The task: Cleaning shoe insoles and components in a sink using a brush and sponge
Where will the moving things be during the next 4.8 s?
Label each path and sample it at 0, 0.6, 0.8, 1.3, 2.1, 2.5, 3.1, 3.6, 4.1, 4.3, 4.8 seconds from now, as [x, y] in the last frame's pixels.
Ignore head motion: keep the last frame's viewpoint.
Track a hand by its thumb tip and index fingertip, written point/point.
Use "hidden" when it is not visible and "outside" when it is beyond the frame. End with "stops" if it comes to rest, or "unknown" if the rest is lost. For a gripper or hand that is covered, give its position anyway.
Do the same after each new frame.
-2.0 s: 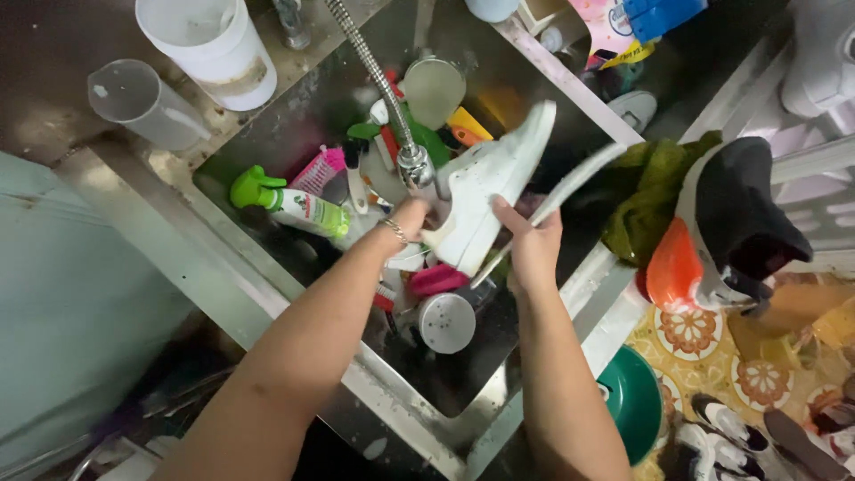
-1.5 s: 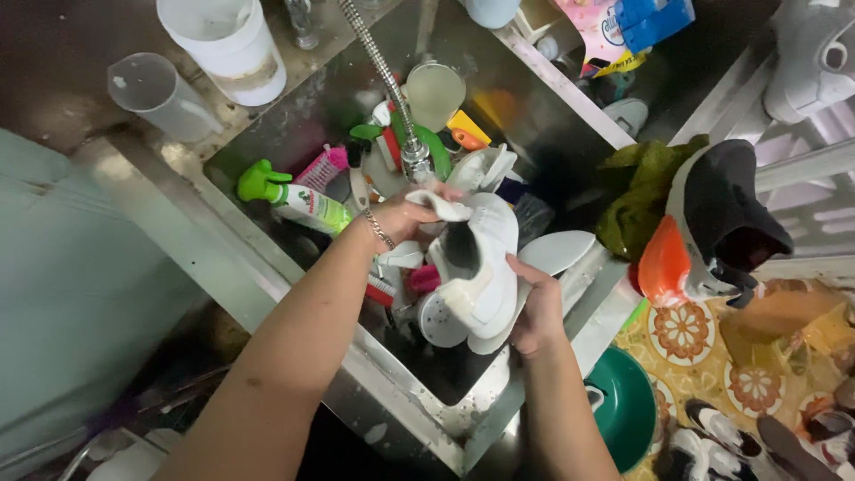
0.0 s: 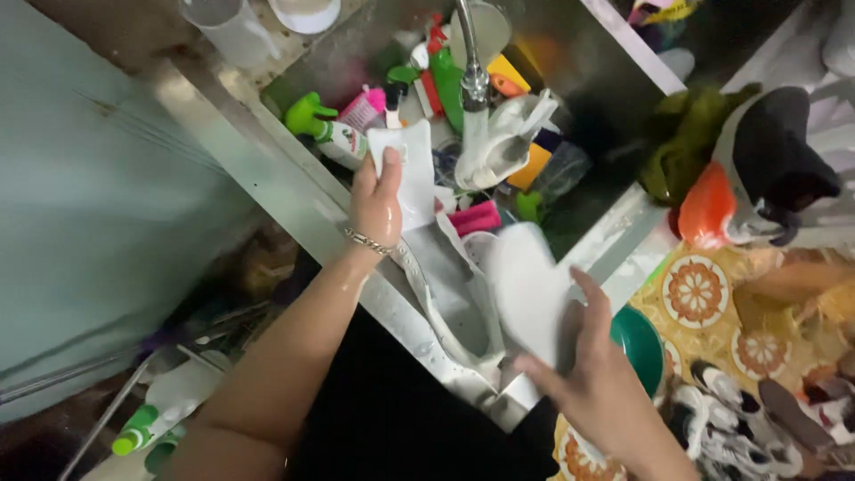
white sneaker: [434, 267] [424, 274] [420, 269] [427, 270] [408, 269] [401, 267] [399, 261] [411, 281] [458, 325] [467, 312] [461, 308]
white-grey insole: [532, 294] [438, 260] [439, 259] [441, 255] [415, 293] [406, 299] [398, 293] [409, 321] [447, 356] [450, 346] [444, 343]
pink scrub brush: [473, 218] [473, 218] [473, 218] [473, 218] [473, 218] [462, 220] [480, 249] [517, 226] [526, 241] [546, 223] [563, 225]
left hand: [388, 150]/[402, 142] [389, 164]/[402, 170] [401, 173]/[413, 173] [402, 180]/[412, 177] [385, 141]/[393, 159] [381, 146]/[394, 171] [419, 157]/[419, 179] [429, 180]/[415, 191] [495, 242]/[488, 258] [496, 246]/[479, 268] [480, 259]/[465, 271]
right hand: [518, 359]/[576, 276] [455, 300]/[446, 283] [423, 278]/[413, 249] [447, 309]/[420, 257] [473, 300]/[461, 295] [471, 217]/[466, 207] [488, 271]/[502, 264] [501, 245]/[522, 216] [501, 254]/[530, 236] [519, 236]/[542, 220] [541, 241]/[558, 220]

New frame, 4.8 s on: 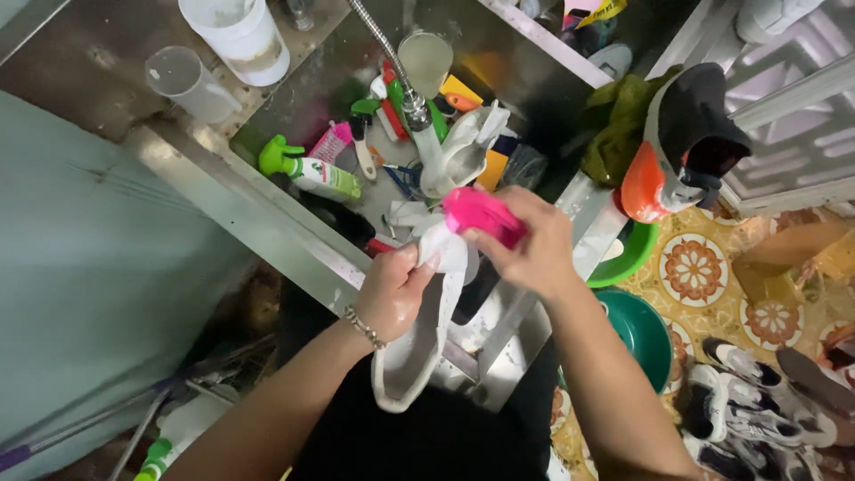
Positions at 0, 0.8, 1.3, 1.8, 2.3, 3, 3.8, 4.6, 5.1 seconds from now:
pink scrub brush: [482, 216] [475, 227] [475, 221] [469, 234] [473, 242] [467, 229] [504, 214] [453, 244] [449, 254]
left hand: [435, 260]/[426, 273] [438, 262]/[419, 289] [436, 270]/[427, 282] [428, 273]/[428, 283] [428, 271]/[417, 276] [431, 276]/[425, 270] [428, 254]/[423, 245] [405, 224]/[409, 227] [399, 235]/[424, 223]
right hand: [467, 233]/[480, 213] [460, 246]/[473, 223] [461, 242]/[475, 220] [455, 254]/[464, 225] [457, 260]/[466, 230] [441, 258]/[450, 227] [480, 231]/[497, 214] [427, 270]/[442, 248] [427, 281]/[430, 245]

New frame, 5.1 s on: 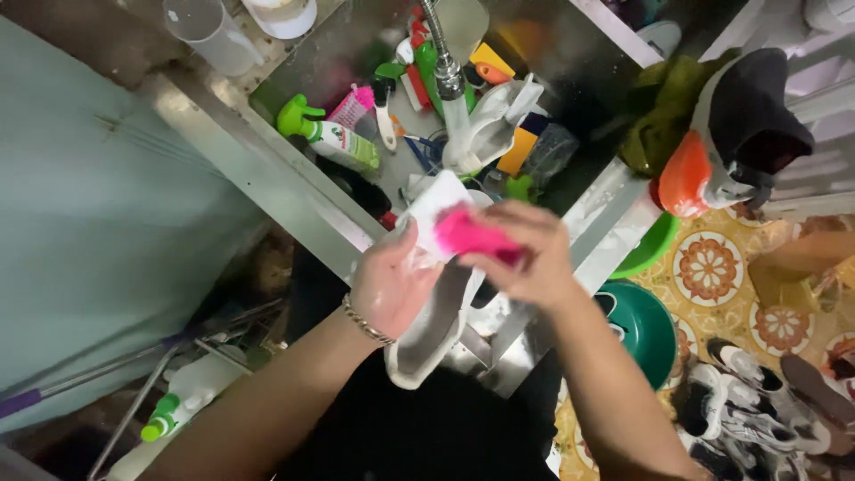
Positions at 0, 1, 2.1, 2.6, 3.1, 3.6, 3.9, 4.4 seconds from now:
white sneaker: [438, 287] [432, 258] [460, 200] [453, 207] [466, 196] [448, 180] [446, 159] [453, 135]
white-grey insole: [430, 325] [429, 295] [461, 221] [451, 227] [468, 215] [445, 199] [435, 181] [444, 163]
pink scrub brush: [476, 237] [509, 170] [533, 129] stops
left hand: [426, 212]/[451, 201] [409, 174]/[423, 186] [462, 135]/[463, 121] [450, 118]/[441, 130] [469, 112]/[483, 112] [438, 103]/[417, 115] [433, 136]/[427, 128] [419, 122]/[416, 107]
right hand: [451, 263]/[457, 225] [500, 198]/[523, 153] [459, 181]/[475, 160] [458, 175]/[465, 155] [466, 167]/[471, 155] [460, 146]/[471, 116] [465, 135]/[479, 109] [478, 124]/[503, 85]

